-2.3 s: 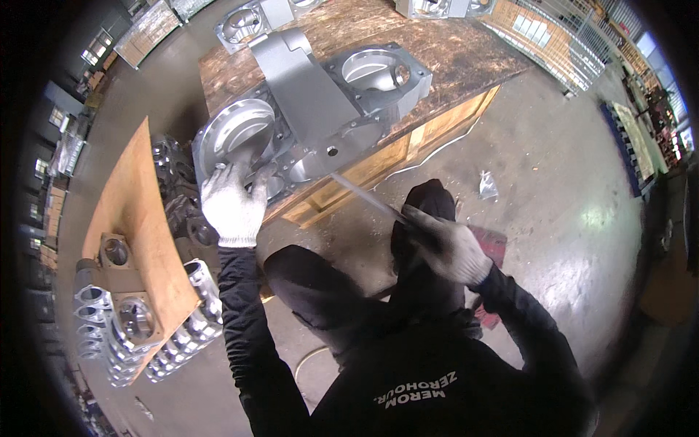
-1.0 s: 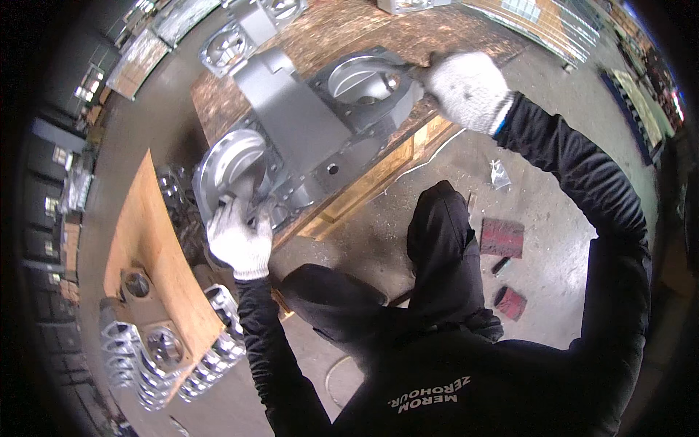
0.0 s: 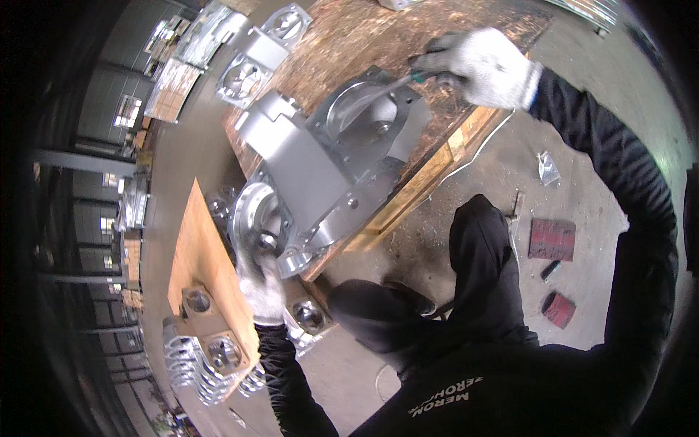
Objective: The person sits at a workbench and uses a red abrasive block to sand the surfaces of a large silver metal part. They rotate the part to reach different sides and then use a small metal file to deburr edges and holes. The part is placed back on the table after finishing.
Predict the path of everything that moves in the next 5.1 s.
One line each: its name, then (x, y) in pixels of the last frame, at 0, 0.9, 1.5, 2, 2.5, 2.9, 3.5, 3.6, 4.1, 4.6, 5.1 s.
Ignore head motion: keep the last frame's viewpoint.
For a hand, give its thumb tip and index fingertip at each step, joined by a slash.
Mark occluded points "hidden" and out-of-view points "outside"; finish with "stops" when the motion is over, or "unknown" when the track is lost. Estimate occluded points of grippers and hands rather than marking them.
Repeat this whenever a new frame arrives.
large silver metal casting: (313, 178) (326, 173) (356, 193) (324, 182) (314, 145) (323, 153) (264, 222) (264, 222) (304, 201) (292, 195) (304, 202)
metal file with black and green handle: (391, 87) (305, 126) (311, 113) (294, 77) (329, 86) (319, 88) (303, 177) (352, 227) (393, 222) (383, 227) (368, 199)
left hand: (271, 247)/(257, 231) (354, 102)/(351, 104) (369, 104)/(365, 102) (347, 129)/(353, 123) (355, 126)/(365, 125) (340, 134)/(354, 128) (286, 214)/(281, 194) (326, 234)/(336, 218) (278, 209)/(283, 225) (254, 191)/(263, 198) (265, 232)/(254, 216)
right hand: (445, 74)/(417, 59) (406, 51)/(406, 42) (400, 58)/(400, 46) (398, 71)/(399, 48) (390, 78)/(394, 52) (389, 78)/(397, 50) (377, 256)/(372, 202) (397, 276)/(391, 236) (423, 249)/(410, 224) (414, 243)/(397, 220) (400, 228)/(395, 206)

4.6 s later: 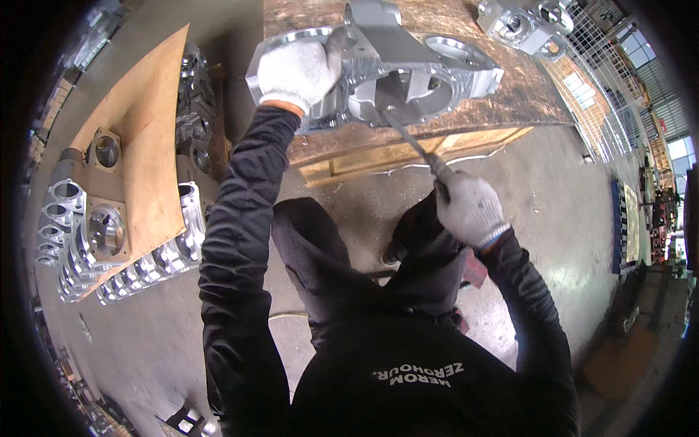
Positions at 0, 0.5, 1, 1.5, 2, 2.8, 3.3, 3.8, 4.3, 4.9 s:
large silver metal casting: (382, 68) (395, 80) (372, 72) (367, 70) (379, 58) (378, 95) (380, 93) (411, 98) (406, 105) (399, 114)
metal file with black and green handle: (424, 153) (419, 125) (390, 100) (392, 107) (379, 71) (406, 90) (442, 101) (468, 126) (475, 135) (450, 122)
left hand: (348, 37)/(322, 54) (307, 80)/(315, 57) (321, 29)/(292, 49) (313, 24)/(275, 46) (311, 24)/(276, 45) (348, 27)/(316, 57) (345, 30)/(327, 47) (342, 24)/(323, 46) unknown
right hand: (447, 180)/(439, 155) (432, 165)/(433, 146) (394, 127)/(385, 118) (392, 133)/(383, 123) (360, 97)/(363, 92) (420, 105)/(415, 98) (465, 136)/(451, 114) (485, 162)/(485, 141) (486, 160)/(487, 143) (460, 131)/(450, 126)

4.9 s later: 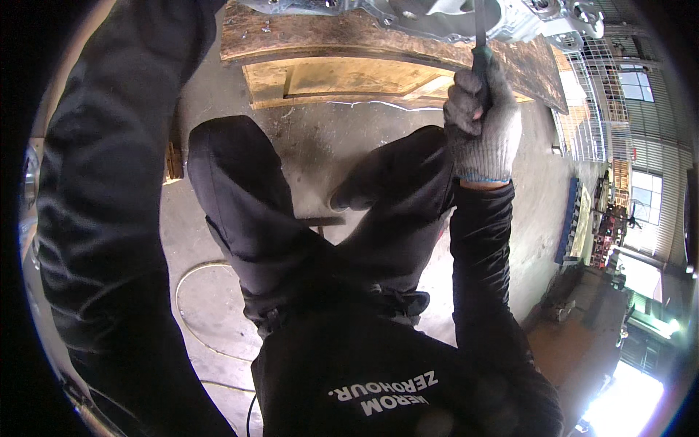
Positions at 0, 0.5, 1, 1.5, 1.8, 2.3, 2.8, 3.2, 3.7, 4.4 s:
large silver metal casting: (410, 13) (393, 3) outside outside outside outside outside outside outside outside
metal file with black and green handle: (481, 44) (447, 1) (483, 0) (474, 9) (469, 1) (461, 22) (458, 37) (458, 24) (476, 55) (488, 45)
left hand: outside outside outside outside outside outside outside outside (488, 71)/(467, 44) (491, 58)/(472, 45)
right hand: (490, 59)/(479, 48) (443, 8)/(432, 11) (452, 14)/(450, 7) (458, 28)/(455, 16) (464, 18)/(457, 7) (459, 40)/(453, 29) (459, 55)/(454, 41) (454, 48)/(445, 35) (477, 80)/(473, 73) (489, 57)/(480, 52)

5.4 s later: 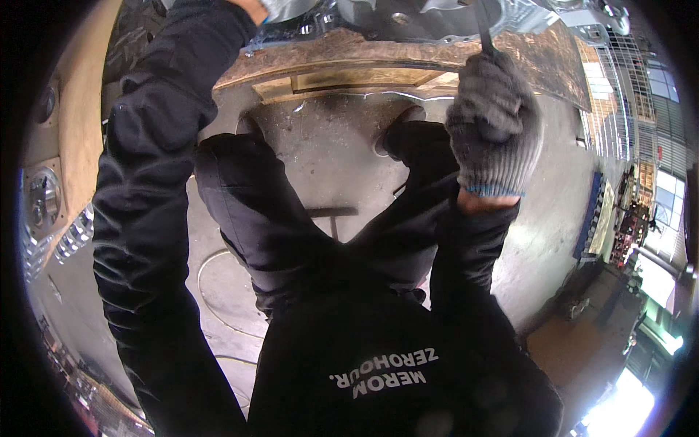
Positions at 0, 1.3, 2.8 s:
large silver metal casting: (382, 15) (392, 4) (441, 2)
metal file with black and green handle: (486, 42) (484, 37) outside
right hand: (497, 50)/(504, 67) (494, 48)/(497, 67) (565, 41)/(543, 28)

